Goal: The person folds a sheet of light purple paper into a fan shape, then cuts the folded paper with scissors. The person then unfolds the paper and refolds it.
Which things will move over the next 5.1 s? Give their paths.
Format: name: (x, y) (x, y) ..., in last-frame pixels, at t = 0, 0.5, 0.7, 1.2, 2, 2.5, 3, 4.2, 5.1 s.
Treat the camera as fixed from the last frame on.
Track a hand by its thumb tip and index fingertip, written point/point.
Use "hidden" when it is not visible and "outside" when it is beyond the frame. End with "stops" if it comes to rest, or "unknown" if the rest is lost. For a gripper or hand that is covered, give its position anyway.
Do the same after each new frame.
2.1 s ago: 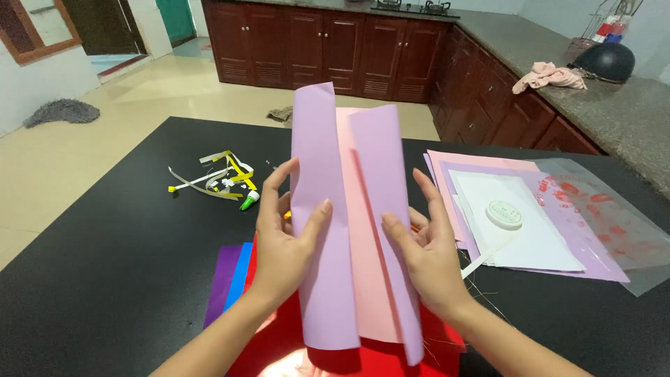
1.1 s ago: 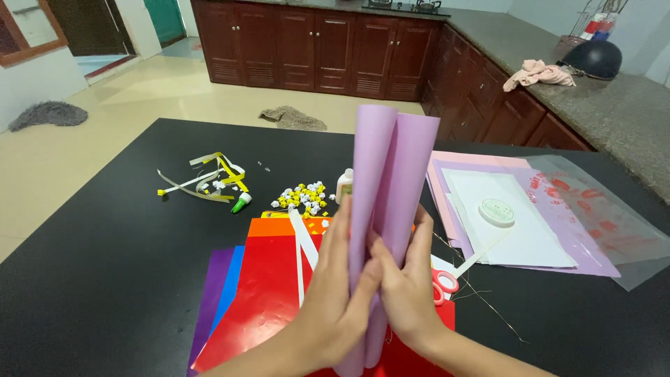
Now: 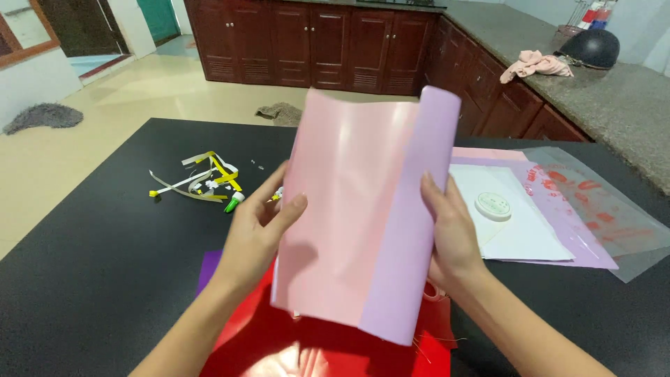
light purple and pink paper sheet: (361, 215) (314, 240) (293, 223) (323, 236) (309, 276) (292, 278) (295, 276) (295, 275) (296, 322)
yellow and white flower bouquet: hidden hidden (402, 304) (456, 247) stops
left hand: (304, 197)/(293, 157) (238, 186)/(242, 203) (205, 185)/(215, 188) (230, 219)/(241, 210) (275, 295)/(284, 286) (266, 296)/(268, 295) (271, 287)/(279, 273) (265, 268)/(278, 260) (254, 264)/(274, 253)
right hand: (426, 170)/(422, 153) (423, 243)/(387, 220) (386, 314)/(419, 324) (470, 283)/(469, 289) (403, 288)/(396, 279) (328, 299)/(320, 282) (335, 291)/(329, 291) (342, 281)/(332, 265) (349, 250)/(340, 245)

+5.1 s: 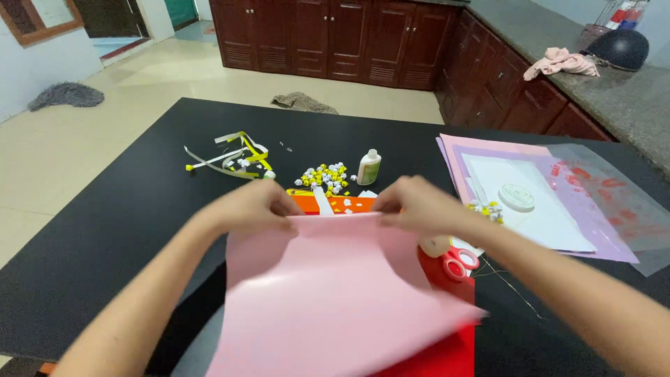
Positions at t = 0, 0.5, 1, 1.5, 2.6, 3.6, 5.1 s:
light purple and pink paper sheet: (330, 288) (339, 299) (340, 298) (339, 300) (337, 230) (319, 239) (310, 233)
left hand: (292, 232)/(310, 224) (274, 254)/(283, 250) (273, 265)/(279, 264) (277, 258)/(279, 253) (328, 322)/(329, 314) (302, 307)/(311, 299) (306, 315)/(290, 320)
right hand: (382, 225)/(372, 220) (377, 234)/(359, 223) (345, 250)/(325, 236) (333, 251)/(325, 244) (384, 254)/(382, 256) (345, 283)/(326, 267) (420, 231)/(388, 222)

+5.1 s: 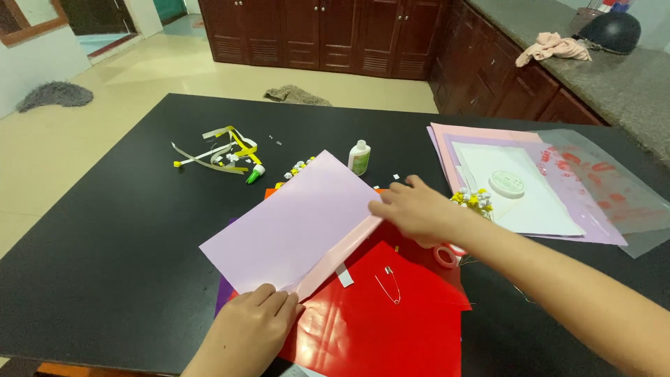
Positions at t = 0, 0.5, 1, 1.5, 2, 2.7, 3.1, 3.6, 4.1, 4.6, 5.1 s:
light purple and pink paper sheet: (301, 225) (302, 226) (302, 223) (337, 262) (364, 299) (355, 295) (355, 285) (378, 283) (380, 284) (358, 298) (336, 201)
left hand: (299, 306)/(283, 312) (289, 316)/(304, 284) (276, 292)/(274, 303) (296, 208)/(311, 212) (293, 249)/(299, 243) (271, 259)/(278, 256) (266, 263)/(265, 279) (286, 296)/(291, 285) (301, 304)/(296, 292) (277, 275)/(284, 271) (308, 297)/(301, 287)
right hand: (412, 220)/(380, 212) (394, 223)/(356, 187) (321, 263)/(316, 258) (353, 227)/(328, 192) (341, 246)/(349, 243) (399, 234)/(390, 230) (300, 276)/(290, 253) (317, 306)/(302, 270) (317, 309)/(311, 287) (331, 259)/(338, 260) (335, 258)/(336, 255)

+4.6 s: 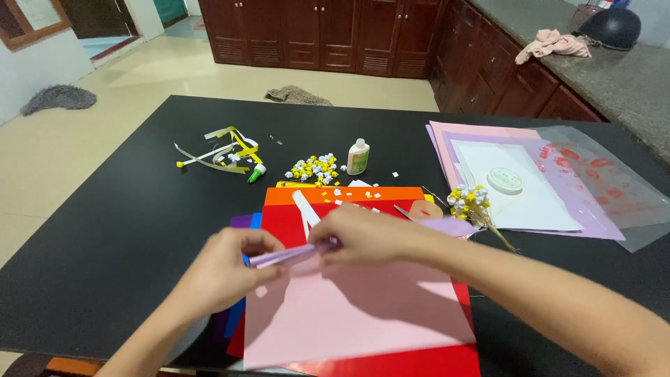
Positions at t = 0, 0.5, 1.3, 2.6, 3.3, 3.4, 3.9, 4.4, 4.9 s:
light purple and pink paper sheet: (356, 293) (333, 199) (333, 221) (331, 212) (372, 272) (370, 277) (387, 251) (397, 262) (389, 267)
left hand: (277, 271)/(284, 268) (307, 292)/(300, 283) (288, 277)/(298, 261) (278, 272)/(278, 272) (293, 278)/(306, 265) (294, 289)/(305, 278) (286, 304)/(290, 299) (301, 305)/(293, 303) (303, 302)/(302, 301)
right hand: (329, 256)/(337, 257) (332, 254)/(333, 251) (344, 254)/(327, 252) (308, 276)/(293, 257) (330, 261)/(302, 260) (330, 263)/(306, 263) (325, 301)/(325, 283) (328, 322)/(331, 302) (334, 305)/(318, 266)

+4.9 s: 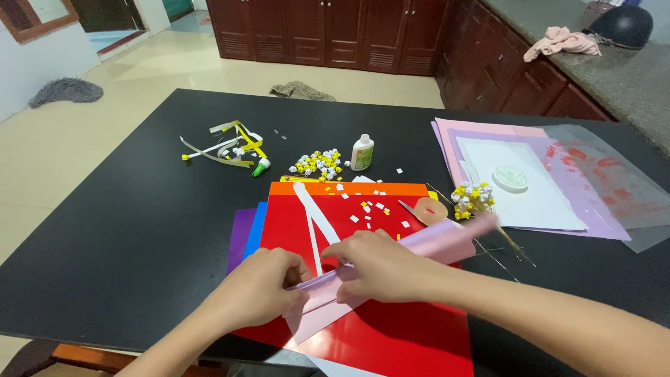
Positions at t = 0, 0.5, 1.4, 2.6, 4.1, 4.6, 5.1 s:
light purple and pink paper sheet: (393, 262) (409, 227) (408, 237) (376, 109) (479, 141) (406, 160) (347, 198)
left hand: (306, 294)/(305, 293) (301, 278)/(306, 263) (300, 265)/(302, 264) (365, 214)/(368, 219) (395, 236)/(397, 241) (397, 241)/(390, 207) (353, 181)/(351, 180)
right hand: (337, 298)/(322, 260) (331, 259)/(339, 267) (337, 262)/(311, 240) (371, 234)/(362, 203) (395, 215)/(391, 218) (386, 234)/(381, 238) (366, 262)/(367, 273)

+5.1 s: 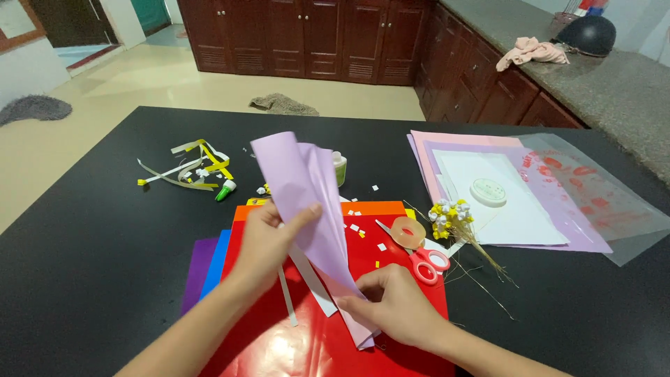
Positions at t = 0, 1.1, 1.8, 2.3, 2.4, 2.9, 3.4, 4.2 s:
light purple and pink paper sheet: (314, 225) (309, 190) (332, 230) (336, 220) (337, 220) (395, 164) (366, 197) (348, 202)
left hand: (318, 208)/(318, 204) (315, 223)/(319, 231) (286, 248)/(291, 176) (281, 215)/(290, 204) (276, 207)/(281, 198) (358, 275)/(353, 200) (378, 269)/(374, 230) (359, 241)/(322, 195)
right hand: (337, 297)/(339, 308) (409, 258)/(406, 244) (441, 239)/(433, 228) (445, 235)/(438, 229) (443, 236)/(433, 229) (385, 263)/(376, 261) (362, 285)/(353, 286) (355, 299)/(350, 308)

